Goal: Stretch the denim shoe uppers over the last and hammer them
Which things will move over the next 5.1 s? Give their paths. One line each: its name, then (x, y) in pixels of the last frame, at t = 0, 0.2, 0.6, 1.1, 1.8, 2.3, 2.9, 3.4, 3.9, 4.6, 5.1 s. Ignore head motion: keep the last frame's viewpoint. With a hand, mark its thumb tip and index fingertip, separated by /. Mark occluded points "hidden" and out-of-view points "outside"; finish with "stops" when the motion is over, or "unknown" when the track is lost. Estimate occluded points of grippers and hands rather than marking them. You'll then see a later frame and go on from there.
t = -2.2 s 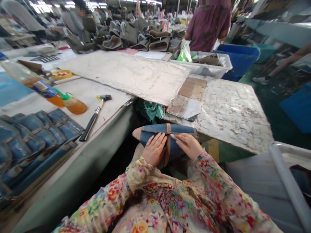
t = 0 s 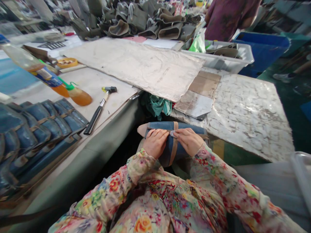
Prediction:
black-handled hammer: (101, 107) (101, 107) (101, 107) (101, 107) (101, 107) (103, 104) (155, 139) (158, 140) (157, 142) (164, 140) (174, 142)
small metal scraper tool: (174, 134) (170, 134) (158, 130) (152, 129) (184, 135) (188, 138) (190, 142) (191, 141) (191, 141) (195, 143) (196, 145)
left hand: (166, 140)/(169, 134) (164, 140)/(168, 134) (153, 137)/(156, 131) (147, 136)/(149, 131) (145, 134)/(147, 129) (101, 118)/(96, 113) (143, 149)/(143, 147) (146, 153)/(148, 147) (144, 156)/(146, 147) (154, 154)/(155, 145) (162, 153)/(163, 146)
right hand: (178, 139)/(171, 135) (174, 138)/(168, 135) (161, 134)/(156, 132) (155, 132)/(150, 131) (187, 140)/(181, 135) (192, 144)/(187, 137) (195, 148)/(190, 141) (196, 148)/(189, 141) (195, 149)/(190, 141) (199, 151)/(194, 143) (200, 152)/(196, 144)

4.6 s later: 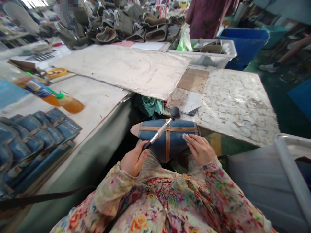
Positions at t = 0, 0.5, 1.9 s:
black-handled hammer: (155, 137) (166, 138) (161, 138)
left hand: (147, 151)/(149, 143) (155, 149)/(156, 144) (150, 152)/(150, 148)

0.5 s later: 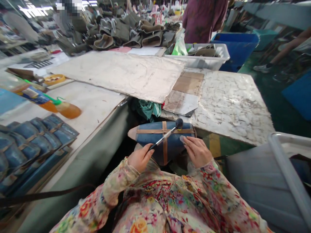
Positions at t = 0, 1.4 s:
left hand: (152, 151)/(153, 145) (146, 154)/(147, 149)

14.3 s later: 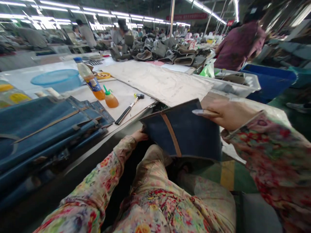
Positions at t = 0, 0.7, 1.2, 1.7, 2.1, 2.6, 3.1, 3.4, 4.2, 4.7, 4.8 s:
blue denim shoe upper with tan strips: (182, 131) (186, 145) (185, 145) (184, 143) (183, 143) (184, 143) (184, 144) (184, 145) (184, 145) (185, 143) (185, 142)
small metal scraper tool: (202, 113) (217, 166) (217, 164) (223, 147) (217, 149) (208, 148) (190, 141) (189, 142) (188, 143) stops
right hand: (204, 115)/(210, 119) (211, 164)/(214, 155) (212, 164)/(214, 154) (217, 146)/(213, 143) (222, 154)/(220, 146) (211, 155)/(207, 147) (192, 148)/(189, 141) (192, 149)/(189, 142) (192, 146)/(187, 142) (191, 145)/(186, 141) (190, 144)/(186, 140)

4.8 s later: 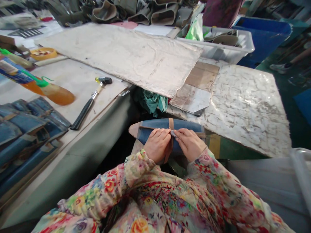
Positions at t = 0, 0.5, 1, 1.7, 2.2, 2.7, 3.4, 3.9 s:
black-handled hammer: (91, 101) (91, 101) (91, 101) (91, 101) (93, 98) (113, 110) (149, 132) (152, 144)
blue denim shoe upper with tan strips: (171, 136) (171, 140) (170, 140) (170, 140) (171, 142) stops
small metal scraper tool: (173, 133) (175, 130) (161, 132) (142, 130) (170, 134) (184, 141) stops
left hand: (169, 141)/(172, 136) (162, 141)/(167, 133) (155, 140)/(159, 132) (137, 137)/(139, 131) (89, 112)/(85, 109) unknown
right hand: (177, 138)/(172, 132) (179, 136)/(172, 130) (165, 137)/(160, 132) (146, 135)/(141, 131) (175, 140)/(168, 134) (189, 150)/(184, 141) stops

